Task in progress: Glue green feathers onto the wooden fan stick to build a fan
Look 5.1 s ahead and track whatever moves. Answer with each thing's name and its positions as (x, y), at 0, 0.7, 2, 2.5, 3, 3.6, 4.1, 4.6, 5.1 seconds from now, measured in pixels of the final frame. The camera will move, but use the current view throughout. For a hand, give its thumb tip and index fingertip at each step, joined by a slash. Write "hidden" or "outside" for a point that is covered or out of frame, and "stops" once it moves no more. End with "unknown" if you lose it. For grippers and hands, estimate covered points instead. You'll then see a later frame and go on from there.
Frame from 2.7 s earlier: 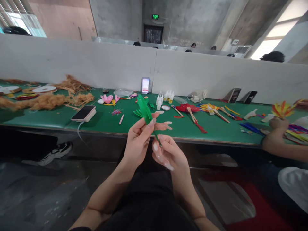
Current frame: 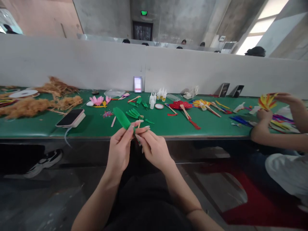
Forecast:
green feather: (123, 119) (113, 107) (144, 119) (142, 117) (125, 116) (123, 110) (144, 106) (143, 109) (139, 105)
green feather: (149, 121) (147, 119) hidden (142, 102) stops
left hand: (130, 125)/(134, 123) (120, 108)/(122, 110) (140, 122)/(143, 121) (137, 121)/(139, 124) (129, 117)/(133, 116) (127, 114)/(127, 112) (143, 108)/(141, 106) (145, 102)/(145, 106) (139, 100)/(138, 104)
right hand: (143, 137)/(140, 141) (149, 121)/(149, 123) (148, 110)/(148, 112) (140, 98)/(140, 99) (113, 108)/(114, 111) (129, 103)/(125, 108) (144, 102)/(143, 106) (144, 104)/(143, 110) (141, 108)/(141, 113)

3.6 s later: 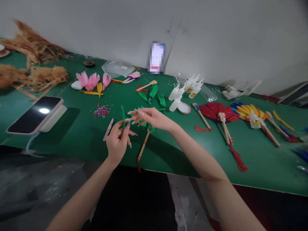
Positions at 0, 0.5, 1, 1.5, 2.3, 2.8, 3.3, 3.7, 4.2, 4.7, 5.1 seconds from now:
green feather: (123, 117) (167, 116) (163, 117) (155, 108) (150, 111) (154, 109) (155, 110) (153, 109) (153, 108) (148, 111) (150, 112)
left hand: (129, 128)/(130, 121) (161, 121)/(157, 111) (165, 107)/(163, 111) (155, 100)/(152, 105) (153, 108)/(144, 109) (158, 105)/(153, 107) (159, 108)/(155, 110) (156, 106)/(153, 107) (156, 106)/(154, 106) (151, 105)/(145, 108) (153, 111)/(147, 112)
right hand: (135, 112)/(128, 116) (166, 110)/(161, 116) (163, 112)/(158, 119) (157, 116)/(155, 122) (155, 121)/(155, 120) (155, 121)/(155, 125) (154, 125)/(157, 131) (156, 120)/(159, 127) (157, 119)/(155, 127) (162, 116)/(165, 119) (162, 127)/(157, 129)

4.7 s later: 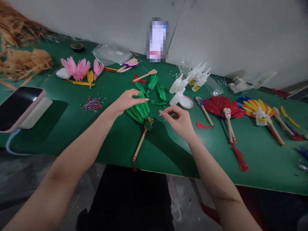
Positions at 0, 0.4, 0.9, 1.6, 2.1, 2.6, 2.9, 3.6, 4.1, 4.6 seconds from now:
left hand: (149, 100)/(142, 102) (151, 106)/(144, 107) (150, 105)/(145, 105) (139, 87)/(140, 96) (114, 73)/(115, 75) (74, 58)/(77, 64) (118, 64)/(146, 82) (138, 83)/(165, 103) (136, 83)/(166, 103) (135, 81)/(165, 99)
right hand: (161, 113)/(164, 116) (160, 125)/(155, 127) (154, 131)/(151, 134) (154, 129)/(151, 132) (144, 112)/(145, 114) (106, 94)/(108, 97) (153, 96)/(152, 94) (163, 101)/(156, 101) stops

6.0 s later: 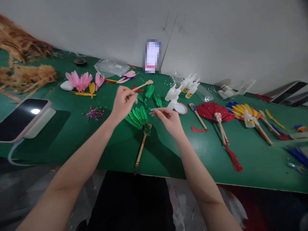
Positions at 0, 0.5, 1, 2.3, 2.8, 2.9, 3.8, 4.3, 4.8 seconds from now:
green feather: hidden (154, 109) (154, 108) (165, 109) (152, 112) (150, 113) (147, 116) stops
left hand: (136, 95)/(135, 101) (106, 103)/(99, 104) (134, 93)/(136, 95) (158, 121)/(155, 118) (153, 112)/(148, 113) (150, 108)/(146, 110) (147, 108)/(144, 109) (145, 104)/(144, 105) (149, 109)/(146, 109)
right hand: (156, 110)/(153, 111) (159, 113)/(157, 111) (156, 113)/(159, 115) (157, 108)/(154, 116) (149, 119)/(148, 125) (152, 117)/(152, 120) (143, 140)/(147, 122) stops

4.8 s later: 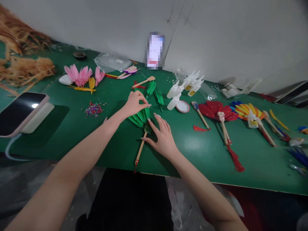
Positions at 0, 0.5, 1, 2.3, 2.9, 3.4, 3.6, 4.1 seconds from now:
green feather: (147, 112) (149, 113) (148, 111) (147, 103) (156, 100) (150, 98) (148, 96) (154, 97)
left hand: (150, 106)/(147, 106) (151, 105)/(148, 106) (143, 95)/(143, 97) (141, 94)/(146, 94) (160, 107)/(156, 111) (157, 103)/(154, 107) (157, 102)/(154, 104) (148, 93)/(149, 97)
right hand: (143, 138)/(148, 120) (143, 138)/(148, 120) (143, 138)/(149, 120) (161, 112)/(157, 110) (149, 114)/(153, 117) (152, 110)/(151, 115) (151, 111)/(150, 115) (158, 105)/(156, 112)

